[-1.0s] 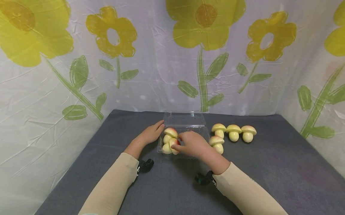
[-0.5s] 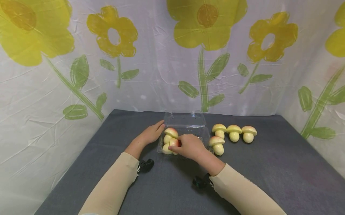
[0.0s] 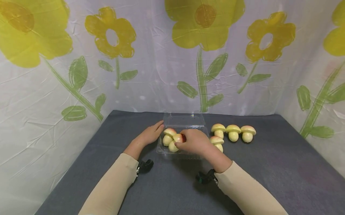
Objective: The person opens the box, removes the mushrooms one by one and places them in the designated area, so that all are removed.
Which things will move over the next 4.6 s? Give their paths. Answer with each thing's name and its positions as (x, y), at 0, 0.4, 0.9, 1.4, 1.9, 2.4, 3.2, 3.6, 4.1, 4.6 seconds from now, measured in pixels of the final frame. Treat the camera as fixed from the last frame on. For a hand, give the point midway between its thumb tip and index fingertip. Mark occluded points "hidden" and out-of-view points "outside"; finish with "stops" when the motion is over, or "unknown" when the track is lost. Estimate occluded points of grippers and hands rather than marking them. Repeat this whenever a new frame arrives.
yellow toy mushroom with reddish cap: (176, 143) (182, 137) (197, 135) (212, 134) (226, 134) (235, 139) (233, 144) stops
right hand: (175, 143) (183, 138) (193, 131) (208, 133) (222, 131) (233, 139) (232, 145) (231, 137) (214, 126) (180, 134)

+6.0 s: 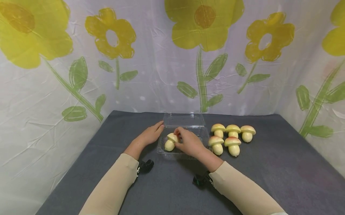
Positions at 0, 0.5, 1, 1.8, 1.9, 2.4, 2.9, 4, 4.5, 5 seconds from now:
yellow toy mushroom with reddish cap: (171, 142) (172, 143) (176, 138) (194, 132) (197, 132) (212, 131) (230, 130) (250, 144) (250, 145) (253, 147)
right hand: (171, 139) (173, 139) (177, 135) (194, 128) (197, 127) (211, 127) (230, 126) (249, 141) (249, 142) (243, 128)

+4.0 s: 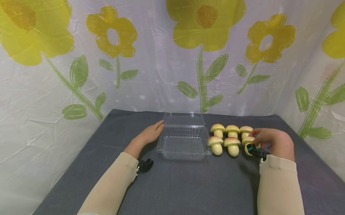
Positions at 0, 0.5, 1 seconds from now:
right hand: (248, 142) (248, 142) (242, 128)

